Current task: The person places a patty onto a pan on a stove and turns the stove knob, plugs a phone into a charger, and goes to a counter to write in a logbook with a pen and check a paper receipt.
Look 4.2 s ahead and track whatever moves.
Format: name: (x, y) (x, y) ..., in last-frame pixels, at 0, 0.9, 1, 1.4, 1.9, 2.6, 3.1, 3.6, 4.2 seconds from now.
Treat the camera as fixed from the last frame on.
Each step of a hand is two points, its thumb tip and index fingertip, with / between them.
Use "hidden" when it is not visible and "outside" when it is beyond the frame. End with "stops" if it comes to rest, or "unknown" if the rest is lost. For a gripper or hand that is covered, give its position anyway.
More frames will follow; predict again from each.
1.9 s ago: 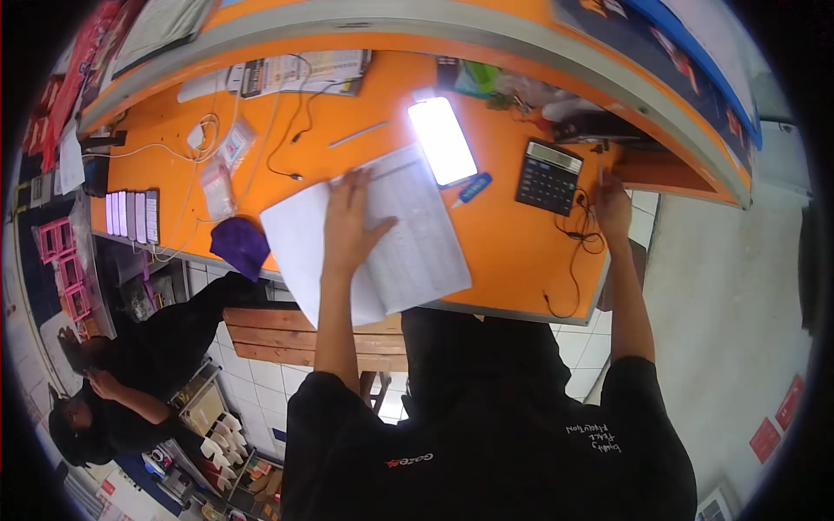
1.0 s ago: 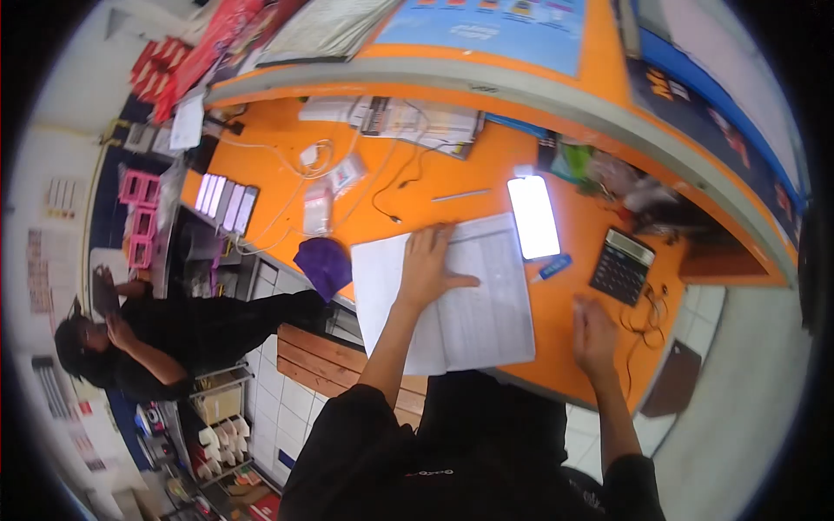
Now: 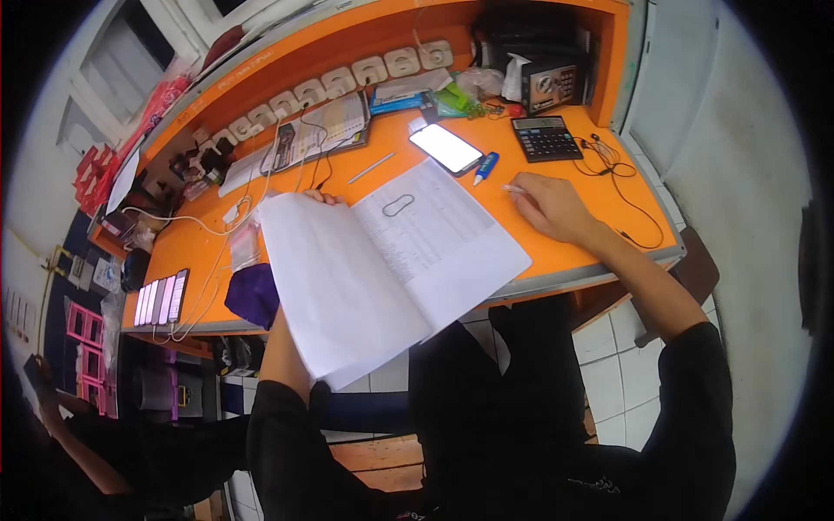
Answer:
white paper logbook: (392, 271) (392, 261) (392, 259) (392, 256) stops
clear ballpoint pen: (516, 190) (478, 205) (498, 191) (480, 192) (477, 203) (478, 195) (483, 200) (486, 185) (485, 193)
black rubber band: (399, 204) (454, 207) (473, 204) (484, 192) (497, 178) stops
left hand: (307, 196)/(320, 198) (312, 200)/(323, 200) (314, 201)/(323, 200) (317, 208)/(322, 204) (321, 207)/(323, 203) (315, 204)/(323, 203) stops
right hand: (517, 197)/(515, 191) (482, 204)/(473, 203) (497, 197)/(492, 195) (486, 198)/(478, 182) (480, 210)/(482, 203) (479, 202)/(480, 197) (480, 202)/(485, 200) (482, 189)/(482, 186) (484, 198)/(486, 196)

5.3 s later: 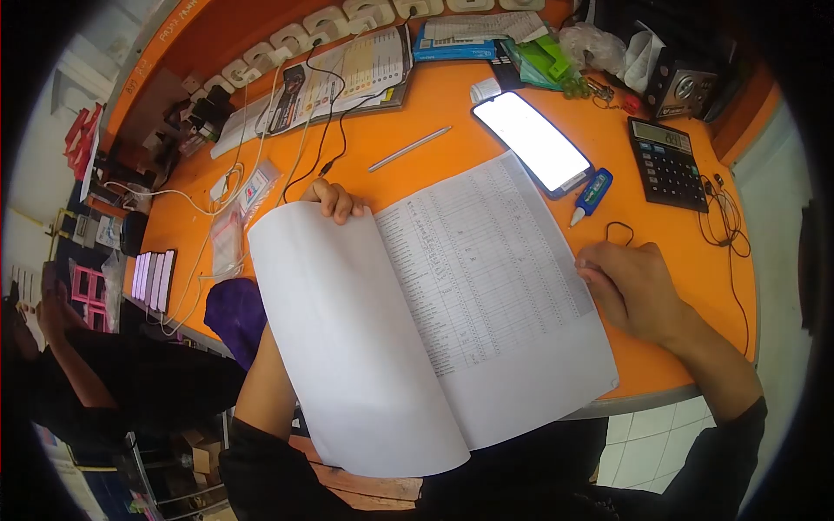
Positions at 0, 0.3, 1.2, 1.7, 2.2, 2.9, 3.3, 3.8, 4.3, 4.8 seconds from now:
white paper logbook: (425, 323) (425, 323) (427, 322) (427, 321) (424, 326) (429, 334) (429, 334) (429, 334) (427, 313) (444, 320)
clear ballpoint pen: (585, 263) (575, 270) (584, 266) (597, 253) (583, 264) (570, 305) (547, 419) (509, 420) (503, 312) (502, 309)
left hand: (305, 231)/(320, 216) (310, 233)/(321, 216) (313, 221)/(323, 214) (311, 226)/(322, 215) (309, 222)/(325, 214) (160, 218)/(224, 177) (518, 444)/(512, 413) (488, 431)/(460, 424) (322, 241)/(315, 228) (317, 253)/(322, 219)
right hand: (581, 272)/(589, 269) (573, 280)/(580, 272) (578, 276)/(586, 265) (588, 261)/(592, 253) (584, 274)/(581, 256) (564, 325)/(552, 297) (567, 417)/(562, 400) (524, 443)/(525, 427) (514, 319)/(510, 297) (518, 316)/(515, 296)

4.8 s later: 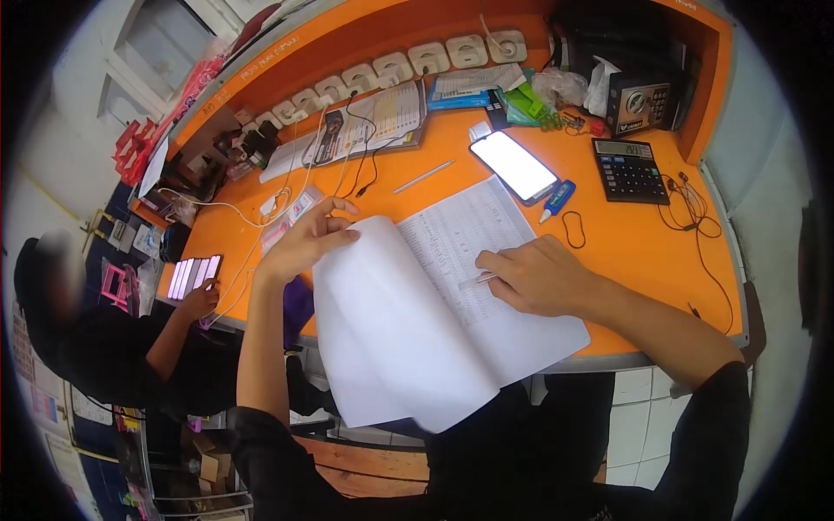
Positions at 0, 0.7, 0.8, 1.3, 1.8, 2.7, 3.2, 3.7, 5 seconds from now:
white paper logbook: (448, 305) (455, 307) (457, 308) (445, 309) (448, 306) (449, 321) (465, 342) stops
clear ballpoint pen: (485, 279) (500, 260) (495, 299) (518, 254) (514, 220) (507, 344) (458, 225) (495, 183) (483, 216)
left hand: (355, 239)/(360, 219) (368, 239)/(360, 224) (372, 240)/(364, 228) (374, 221)/(379, 223) (372, 233)/(383, 227) (350, 275)/(342, 270) (430, 206)/(428, 200) (445, 220)/(453, 212) (403, 259)/(425, 228)
right hand: (496, 282)/(495, 270) (500, 274)/(492, 254) (491, 318)/(480, 286) (508, 276)/(490, 243) (506, 247)/(500, 208) (494, 353)/(493, 326) (474, 244)/(465, 251) (497, 176)/(481, 192) (487, 222)/(495, 208)

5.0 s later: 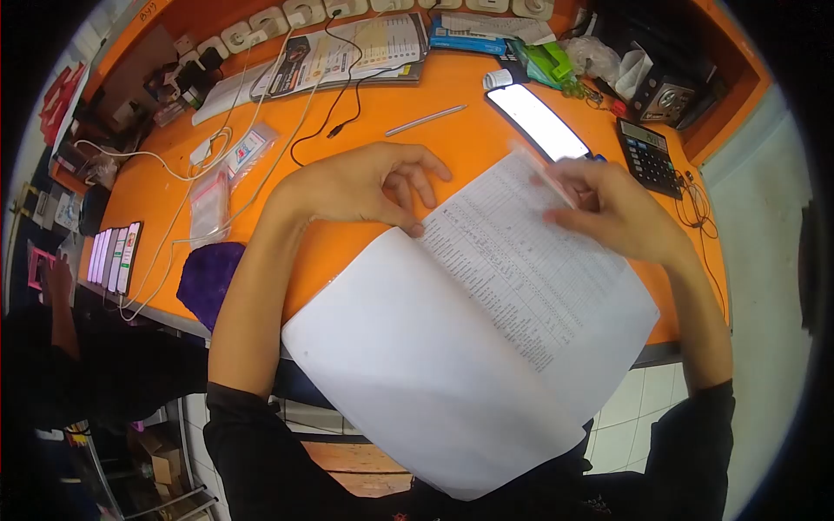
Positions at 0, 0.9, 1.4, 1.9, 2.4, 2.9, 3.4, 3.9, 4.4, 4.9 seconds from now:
clear ballpoint pen: (553, 182) (574, 251) stops
blue correction fluid pen: (596, 160) (519, 112) (459, 155) (459, 166) (454, 174) stops
left hand: (417, 227)/(445, 185) (418, 236)/(442, 194) (405, 238)/(422, 192) (394, 238)/(418, 208) (390, 241)/(420, 215) stops
right hand: (552, 191)/(550, 173) (510, 145)/(506, 124) (439, 177)/(444, 180) (439, 194)/(445, 188) (437, 204)/(448, 194) (437, 204)/(451, 198) stops

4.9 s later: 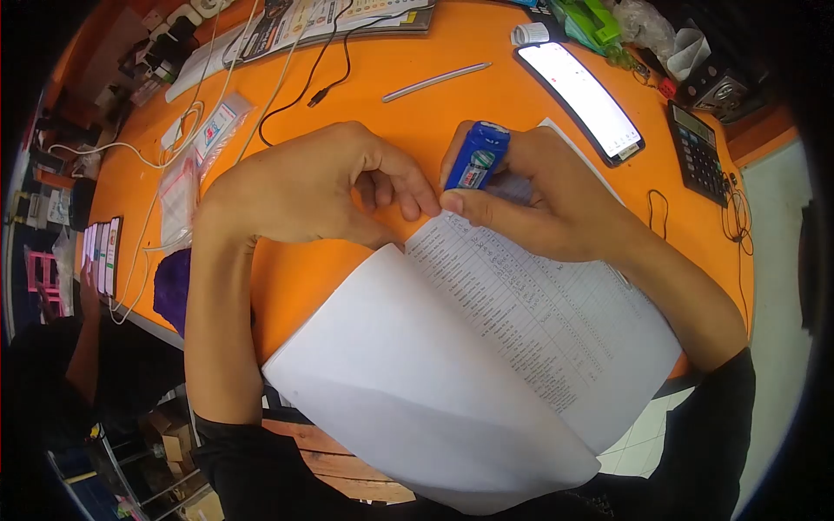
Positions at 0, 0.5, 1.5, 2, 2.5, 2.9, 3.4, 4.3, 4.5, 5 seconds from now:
clear ballpoint pen: (622, 275) (622, 275) (622, 275) (622, 275) (622, 275) (622, 275) (576, 187) (580, 169) (578, 183) (613, 153)
blue correction fluid pen: (476, 162) (476, 162) (475, 159) (484, 148) hidden (693, 230) stops
left hand: (387, 252)/(427, 218) (394, 253)/(426, 219) (392, 256)/(425, 220) (387, 256)/(425, 219) (390, 250)/(450, 223) (384, 249)/(445, 223) (388, 255)/(445, 201) (397, 283)/(412, 257) (396, 291)/(439, 228) (390, 308)/(451, 223)

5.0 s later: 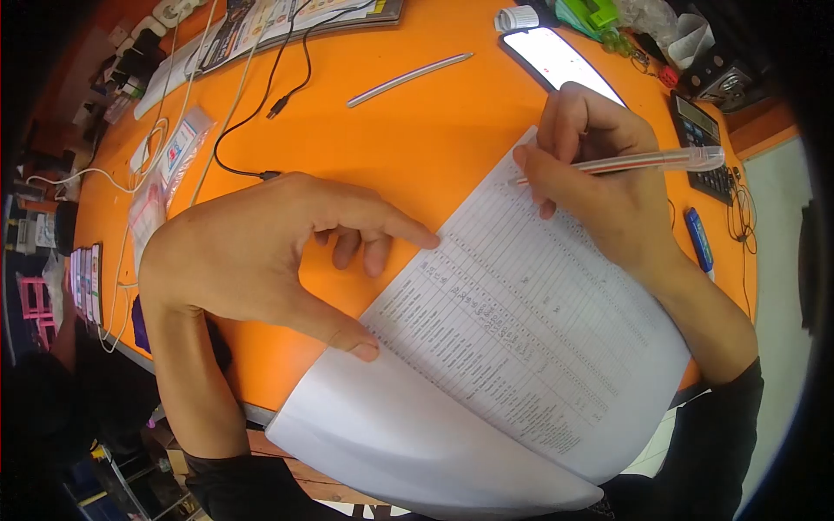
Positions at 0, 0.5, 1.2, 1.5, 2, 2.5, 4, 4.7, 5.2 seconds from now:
white paper logbook: (469, 384) (469, 384) (469, 384) (469, 384) (469, 384) (469, 384) (469, 384) (473, 363) (506, 401)
clear ballpoint pen: (623, 164) (626, 146) (624, 162) (611, 168) (606, 169) (607, 168) (661, 163) hidden (562, 515)
left hand: (362, 358)/(428, 256) (360, 372)/(417, 264) (360, 375)/(423, 254) (360, 374)/(423, 255) (362, 376)/(424, 257) (364, 375)/(423, 256) (346, 441)/(410, 290) (296, 348)/(276, 316) (285, 342)/(256, 296)
right hand: (519, 165)/(561, 176) (514, 145)/(547, 152) (506, 166)/(553, 182) (498, 180)/(547, 193) (494, 186)/(542, 198) (499, 180)/(544, 193) (522, 140)/(563, 156) unknown

